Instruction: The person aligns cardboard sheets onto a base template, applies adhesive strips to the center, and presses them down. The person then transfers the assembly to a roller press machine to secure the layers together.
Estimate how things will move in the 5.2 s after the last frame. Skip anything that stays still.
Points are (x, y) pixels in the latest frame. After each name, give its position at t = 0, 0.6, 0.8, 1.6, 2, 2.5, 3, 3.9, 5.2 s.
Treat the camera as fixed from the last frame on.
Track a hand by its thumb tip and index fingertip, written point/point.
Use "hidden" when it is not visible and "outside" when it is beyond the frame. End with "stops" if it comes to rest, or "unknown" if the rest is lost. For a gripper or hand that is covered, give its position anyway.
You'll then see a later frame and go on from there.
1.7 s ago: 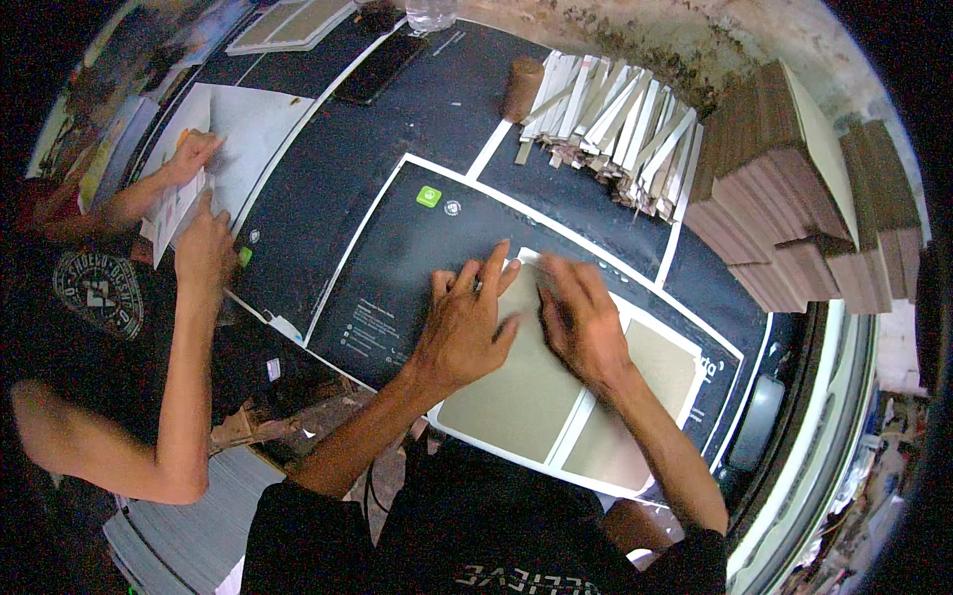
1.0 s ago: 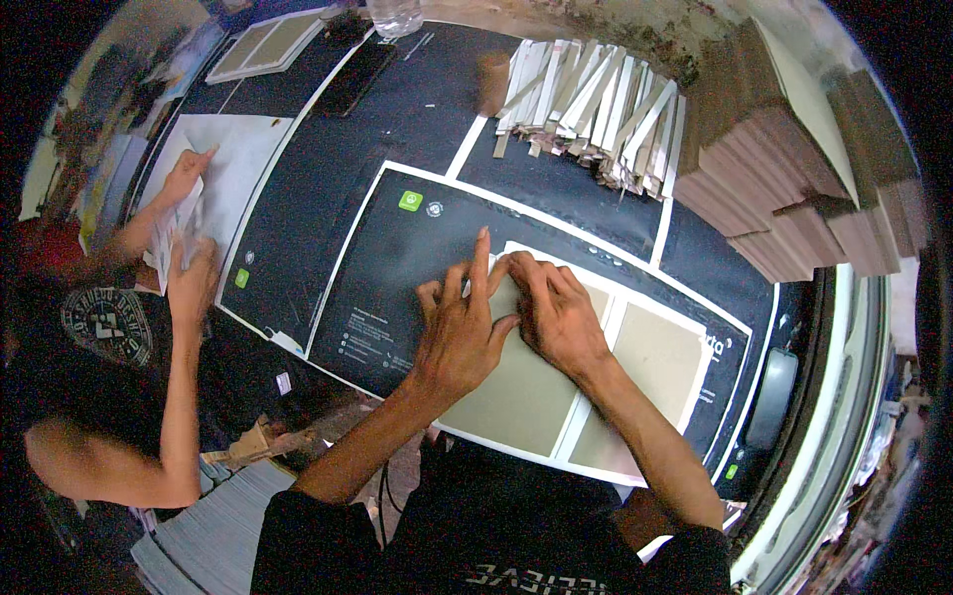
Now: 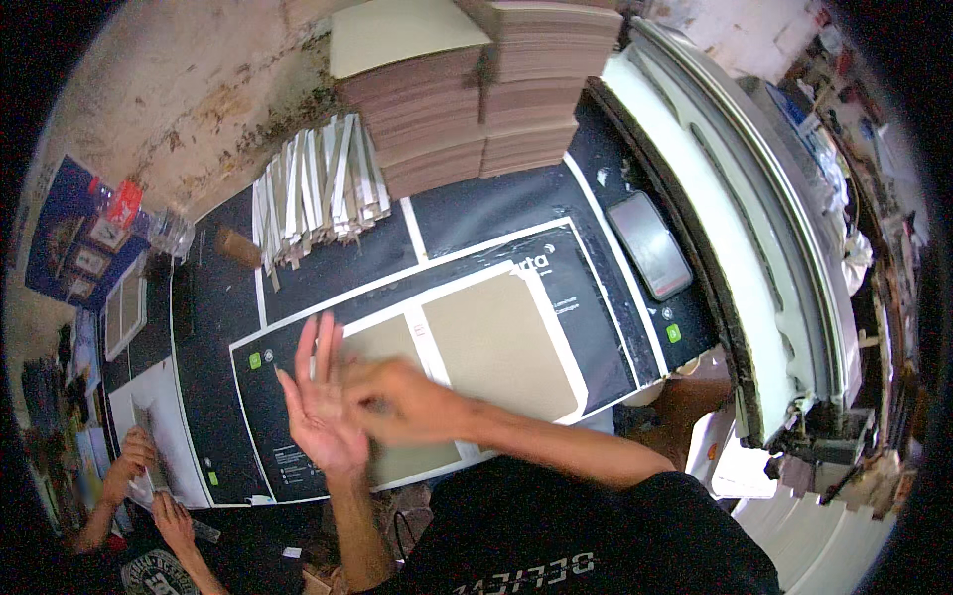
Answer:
book cover with two grey cardboard panels: (439, 378) (439, 378) (439, 378) (445, 379) (445, 391) (451, 390) (402, 409) (265, 446) (239, 445)
left hand: (304, 370)/(327, 328) (224, 430)/(227, 402) (226, 478)/(253, 497) (364, 478)/(391, 484) (368, 495)/(389, 479) (395, 503)/(396, 488) (349, 487)/(339, 480) (241, 494)/(228, 509) (486, 282)/(476, 291)
right hand: (344, 417)/(352, 410) (379, 525)/(372, 514) (419, 468)/(400, 465) (345, 412)/(324, 372) (368, 455)/(333, 407) (499, 366)/(487, 335) (465, 437)/(434, 363) (428, 388)/(415, 336) (558, 412)/(580, 354)

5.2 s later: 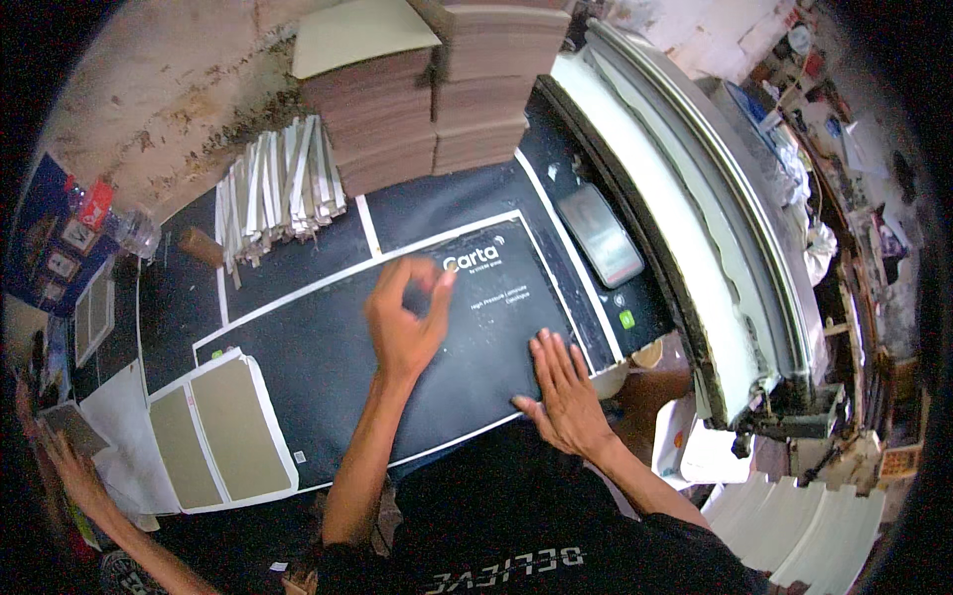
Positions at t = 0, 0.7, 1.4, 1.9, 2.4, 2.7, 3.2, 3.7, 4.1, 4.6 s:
left hand: (440, 272)/(431, 282) (459, 246)/(443, 251) (318, 228)/(378, 194) (343, 217)/(394, 189) (432, 215)/(455, 192) (486, 228)/(481, 210) (501, 289)/(487, 264) (406, 324)/(395, 299) (311, 358)/(305, 332) (244, 391)/(242, 366)
right hand: (518, 401)/(537, 343) (540, 374)/(532, 358) (422, 297)/(429, 238) (454, 358)/(447, 299) (463, 226)/(474, 188) (415, 237)/(444, 233) (331, 299)/(356, 261) (323, 276)/(341, 285) (325, 287)/(345, 292) (331, 310)/(352, 300)

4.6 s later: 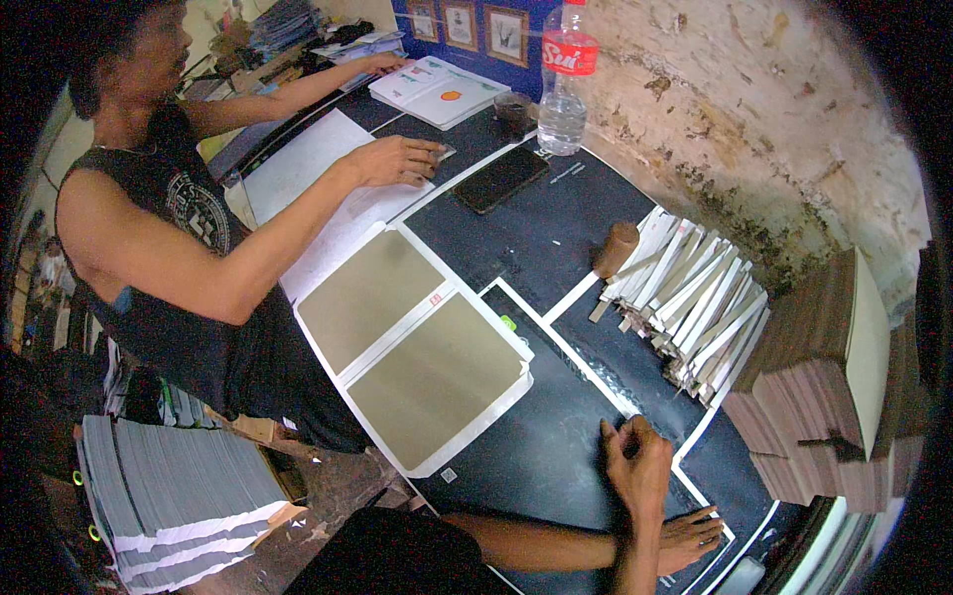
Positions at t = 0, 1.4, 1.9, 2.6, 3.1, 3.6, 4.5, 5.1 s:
left hand: (484, 364)/(507, 344) (384, 305)/(410, 295) (643, 507)/(667, 494) (687, 551)/(710, 530) (680, 547)/(706, 530) (687, 541)/(708, 526) (686, 543)/(710, 529) (686, 530)/(710, 515)
right hand: (607, 427)/(623, 442) (630, 419)/(626, 431) (604, 434)/(620, 450) (581, 422)/(604, 432) (692, 564)/(722, 558) (724, 591)/(760, 578) (730, 593)/(765, 580) outside

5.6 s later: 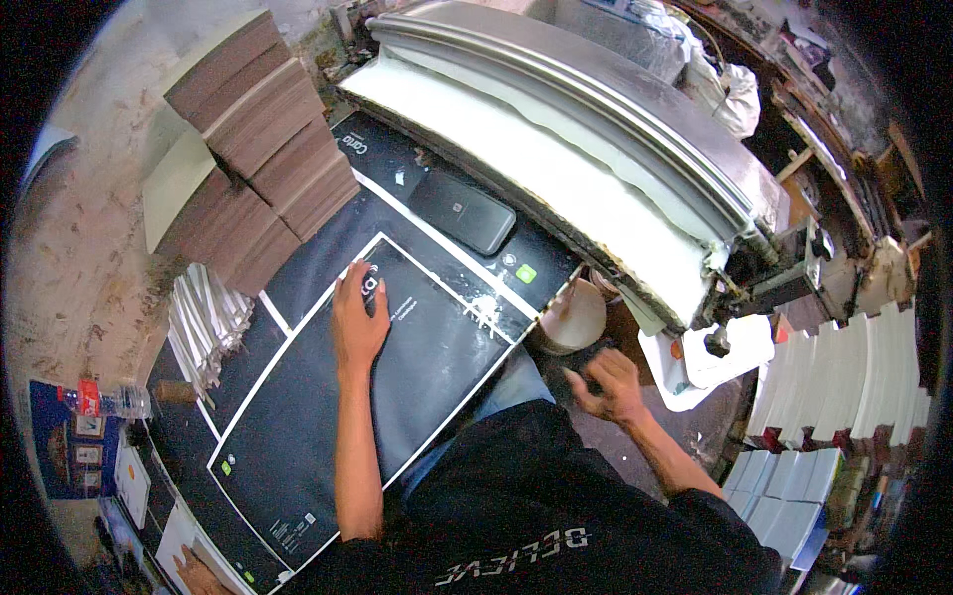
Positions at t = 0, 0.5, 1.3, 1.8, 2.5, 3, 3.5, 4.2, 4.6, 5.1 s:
white printed cover sheet: (712, 357) (712, 357) (712, 357) (712, 357) (719, 360) (718, 356) (799, 326) (639, 38) (584, 66) (603, 62)
left hand: (381, 284)/(367, 263) (390, 285)/(376, 264) (389, 287)/(374, 266) (386, 289)/(371, 267) (379, 283)/(370, 261) (378, 287)/(366, 265) (375, 282)/(363, 266) (591, 30)/(601, 71) (524, 48)/(534, 75) (486, 109)/(471, 120)
right hand: (575, 369)/(592, 370) (474, 247)/(493, 201) (453, 238)/(462, 181) (464, 236)/(465, 220) (677, 349)/(704, 336) (684, 348)/(692, 328) (822, 315)/(836, 304) (638, 97)/(605, 55) (577, 59)/(573, 56) (589, 72)/(603, 48)

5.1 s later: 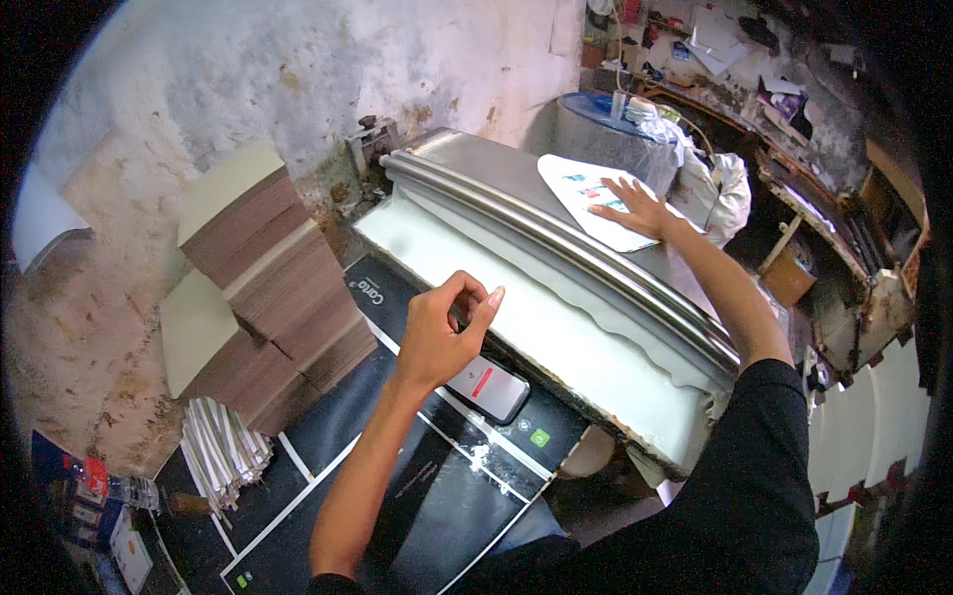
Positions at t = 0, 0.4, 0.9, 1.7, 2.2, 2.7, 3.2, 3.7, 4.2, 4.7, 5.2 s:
white printed cover sheet: (603, 201) (604, 207) (596, 221) (574, 260) (442, 328) (382, 550) (378, 518) (377, 520) (379, 520) (371, 524) (371, 524)
left hand: (497, 294)/(482, 302) (547, 304)/(546, 275) (573, 299)/(578, 272) (516, 316)/(516, 307) (293, 479)/(191, 501) (266, 553)/(237, 527) (280, 545)/(256, 536) (276, 545)/(255, 537) (275, 546)/(255, 538) (320, 551)/(297, 533) (429, 545)/(416, 509)

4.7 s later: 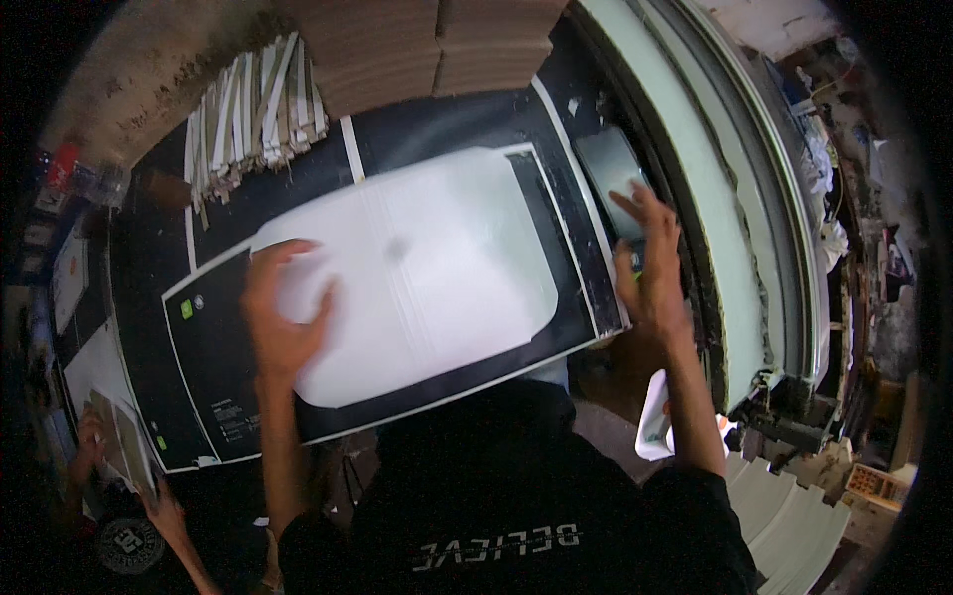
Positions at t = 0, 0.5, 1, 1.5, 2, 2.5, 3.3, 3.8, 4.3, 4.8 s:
white printed cover sheet: (405, 278) (405, 278) (423, 266) (403, 277) (384, 282) (390, 276) (408, 281) stops
left hand: (321, 286)/(306, 250) (469, 332)/(483, 279) (469, 334)/(481, 281) (331, 319)/(325, 272) (303, 357)/(293, 300) (303, 359)/(294, 300) (316, 387)/(294, 318) (410, 309)/(417, 218) (415, 305)/(441, 205) (415, 289)/(444, 199)
right hand: (624, 245)/(631, 178) (503, 384)/(510, 322) (531, 375)/(547, 315) (496, 409)/(502, 339) (354, 437)/(320, 387) (365, 434)/(333, 387) (290, 283)/(267, 252) (502, 215)/(507, 160) (477, 199)/(487, 159) (611, 254)/(655, 197)

